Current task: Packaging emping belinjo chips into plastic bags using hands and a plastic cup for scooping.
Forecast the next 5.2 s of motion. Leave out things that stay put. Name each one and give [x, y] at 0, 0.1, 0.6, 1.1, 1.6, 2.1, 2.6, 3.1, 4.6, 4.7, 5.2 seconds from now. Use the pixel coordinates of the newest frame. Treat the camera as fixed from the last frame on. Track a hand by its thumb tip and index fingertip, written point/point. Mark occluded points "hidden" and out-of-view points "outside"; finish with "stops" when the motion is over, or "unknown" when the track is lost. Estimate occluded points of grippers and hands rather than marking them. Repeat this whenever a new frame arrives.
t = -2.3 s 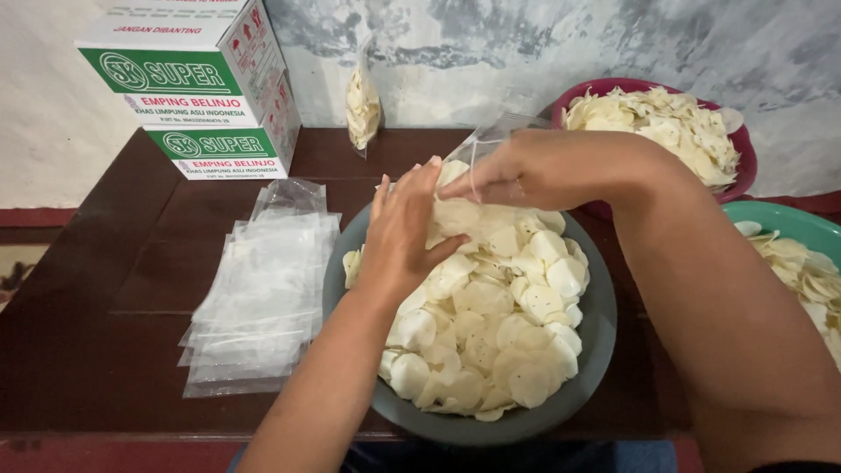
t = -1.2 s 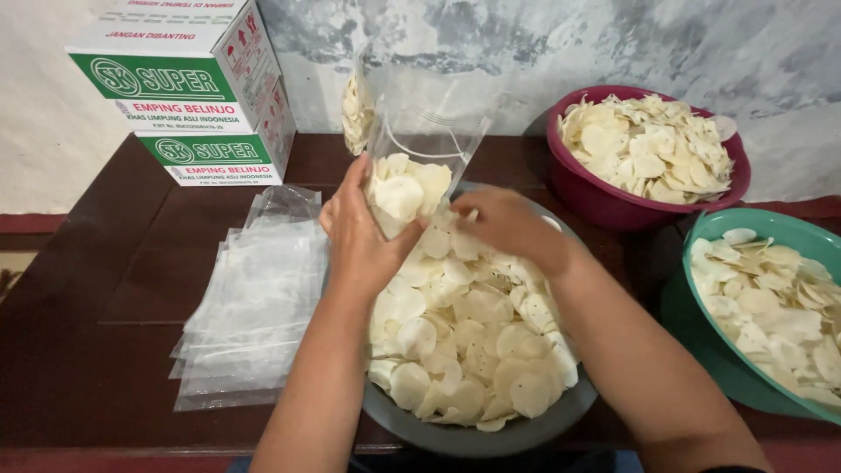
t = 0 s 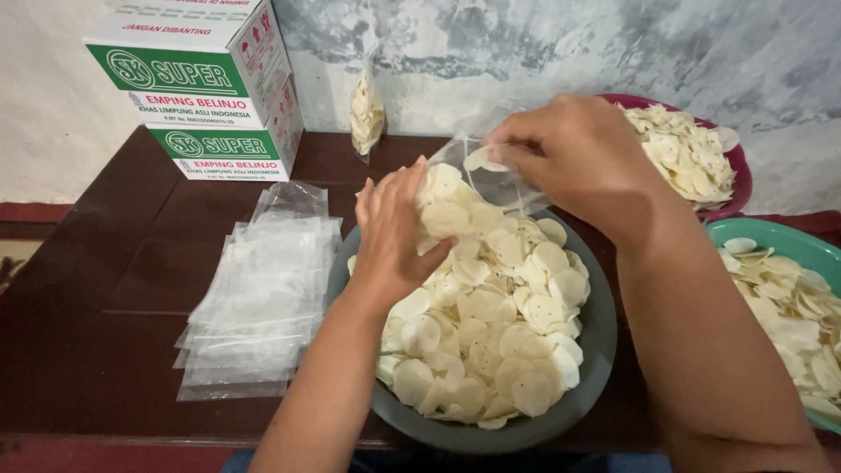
clear plastic bag of chips: [460, 192] [460, 194] [463, 207] [465, 210] [466, 211] [465, 215] [465, 218] [473, 213] [426, 175] [430, 176] [437, 181]
round pale emping chip: [489, 159] [483, 163] [492, 182] hidden hidden hidden hidden hidden hidden hidden hidden
left hand: [452, 246]/[422, 163] [456, 249]/[424, 164] [473, 258]/[422, 162] [474, 261]/[428, 165] [471, 260]/[429, 166] [473, 266]/[431, 165] [475, 265]/[442, 180] [477, 258]/[445, 190] [451, 223]/[377, 158] [452, 228]/[382, 159] [458, 231]/[389, 161]
right hand: [500, 153]/[489, 143] [492, 157]/[477, 146] [504, 170]/[492, 173] [509, 202]/[459, 199] [501, 204]/[514, 211] [490, 206]/[493, 214] [496, 204]/[512, 226] [509, 237]/[451, 217] [460, 271]/[473, 244] [471, 263]/[471, 249] [477, 251]/[477, 247]

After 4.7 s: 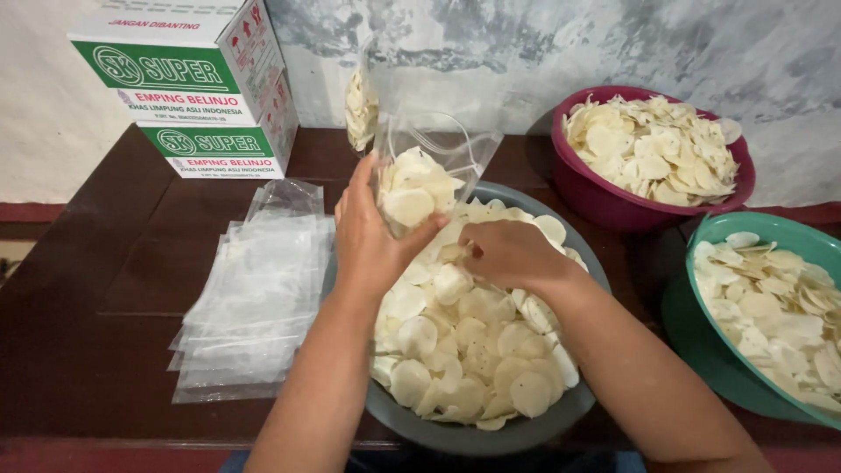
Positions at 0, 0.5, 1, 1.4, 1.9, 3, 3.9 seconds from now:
clear plastic bag of chips: [423, 176] [430, 181] [439, 188] [444, 197] [456, 194] [428, 186] [443, 192]
left hand: [446, 228]/[373, 159] [453, 231]/[381, 161] [458, 238]/[392, 162] [466, 249]/[397, 166] [465, 253]/[418, 171] [457, 235]/[377, 160] [457, 242]/[388, 161]
right hand: [468, 263]/[467, 249] [473, 250]/[473, 247] [446, 265]/[460, 245] [499, 202]/[493, 186] [491, 165]/[477, 163] [562, 137]/[541, 150] [575, 145]/[591, 111]

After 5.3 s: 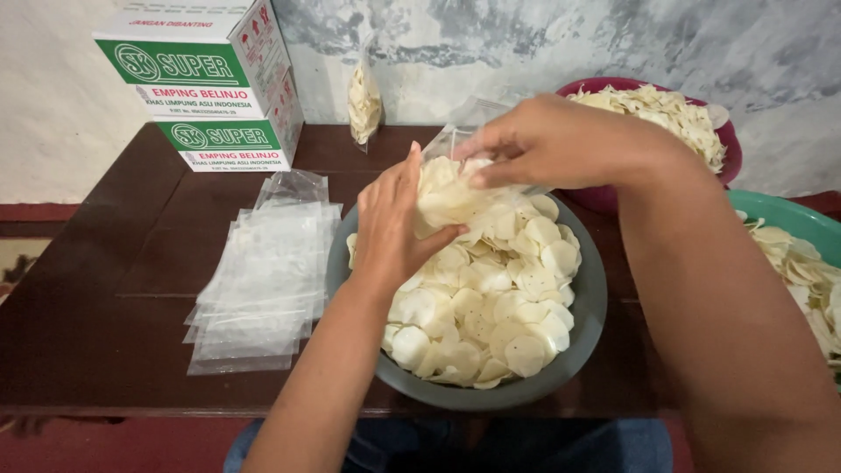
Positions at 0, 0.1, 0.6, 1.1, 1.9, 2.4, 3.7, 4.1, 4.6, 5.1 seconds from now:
clear plastic bag of chips: [460, 181] [461, 183] [465, 189] [467, 198] [471, 198] [477, 207] [432, 183] [437, 183] [439, 185] [446, 186]
few round pale emping chips: [478, 172] [482, 176] [489, 161] [476, 194] [474, 194] hidden hidden hidden hidden hidden
left hand: [461, 235]/[414, 148] [462, 238]/[417, 149] [475, 241]/[428, 153] [478, 247]/[438, 161] [477, 238]/[448, 182] [486, 252]/[453, 178] [450, 213]/[396, 154] [452, 216]/[400, 157] [454, 217]/[403, 160] [460, 227]/[405, 157]
right hand: [483, 184]/[464, 159] [500, 186]/[469, 163] [483, 163]/[485, 148] [488, 191]/[482, 182] [490, 177]/[485, 168] [494, 203]/[477, 199] [470, 212]/[480, 211] [468, 223]/[491, 207] [476, 238]/[483, 233] [505, 198]/[511, 166]

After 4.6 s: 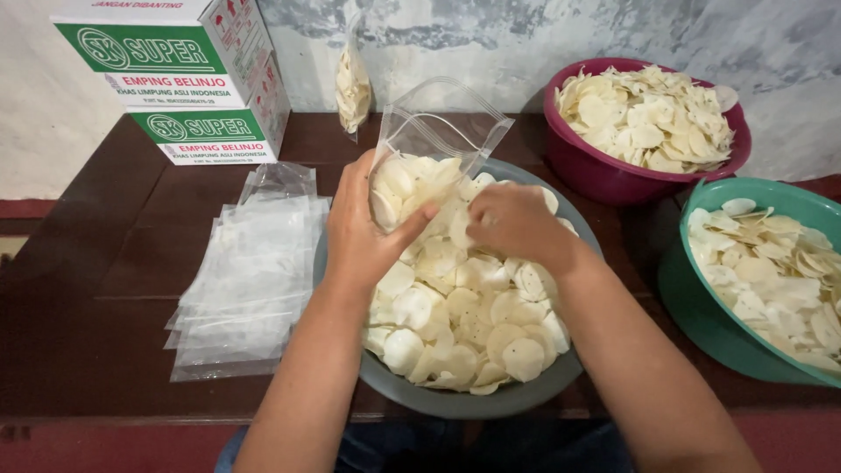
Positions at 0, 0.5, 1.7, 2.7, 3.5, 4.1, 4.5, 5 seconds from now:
clear plastic bag of chips: [423, 176] [431, 178] [433, 196] [441, 212] [438, 206] stops
left hand: [441, 211]/[383, 150] [447, 221]/[385, 147] [454, 254]/[417, 164] [451, 272]/[423, 192] [448, 260]/[409, 179] [441, 258]/[406, 184] [440, 258]/[409, 188] [441, 258]/[412, 190]
right hand: [466, 230]/[474, 225] [496, 188]/[500, 154] [447, 193]/[440, 194] [464, 233]/[464, 225] [490, 203]/[465, 198] [461, 218]/[451, 212] [464, 221]/[460, 208] [464, 222]/[455, 194]

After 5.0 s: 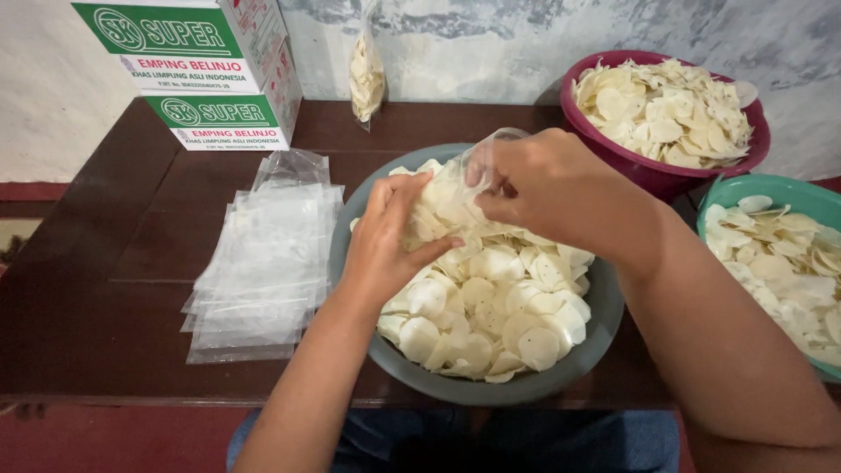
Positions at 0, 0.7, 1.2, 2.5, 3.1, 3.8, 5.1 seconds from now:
clear plastic bag of chips: [453, 194] [455, 200] [451, 174] [453, 206] [458, 210] [461, 211] [454, 210]
left hand: [458, 245]/[431, 176] [455, 245]/[425, 179] [443, 226]/[403, 161] [457, 249]/[430, 195] [456, 254]/[437, 187] [457, 256]/[433, 181] [459, 255]/[428, 181]
right hand: [485, 208]/[476, 180] [477, 219]/[476, 203] [599, 246]/[566, 211] [488, 174]/[509, 193] [491, 201]/[503, 218] [509, 223]/[449, 194] [488, 185]/[503, 194]

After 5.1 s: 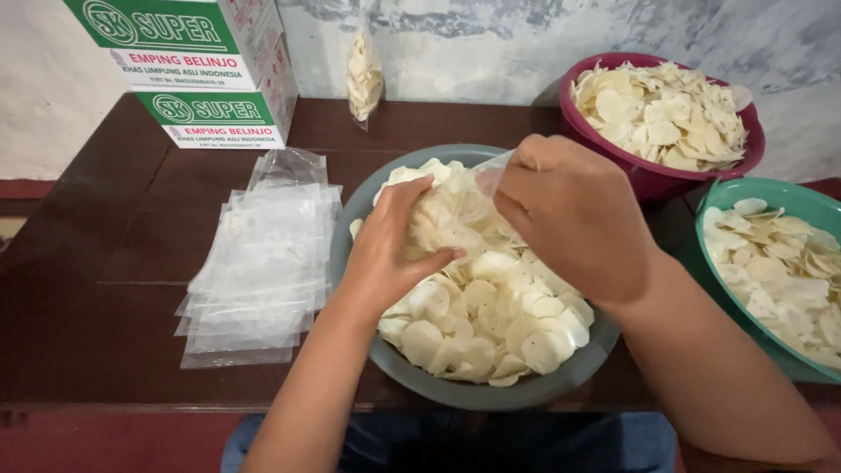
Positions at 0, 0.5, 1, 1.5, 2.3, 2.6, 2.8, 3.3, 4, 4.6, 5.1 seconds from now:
clear plastic bag of chips: [455, 210] [456, 215] [457, 215] [456, 210] [469, 202] [471, 203] [470, 205] [471, 220] [454, 216] stops
left hand: [459, 257]/[428, 181] [453, 262]/[438, 194] [451, 265]/[430, 178] [450, 258]/[425, 177] [454, 249]/[426, 176] [455, 250]/[426, 176] [457, 253]/[428, 177] [452, 266]/[440, 186] [450, 265]/[442, 196] [452, 265]/[436, 190] [447, 272]/[437, 191]
right hand: [492, 186]/[506, 194] [480, 201]/[500, 210] [475, 210]/[483, 213] [508, 230]/[461, 202] [579, 187]/[568, 169] [561, 194]/[559, 179] [561, 190]/[563, 197] [570, 213]/[568, 204] [494, 239]/[484, 227] [500, 257]/[480, 244] [510, 262]/[463, 246]

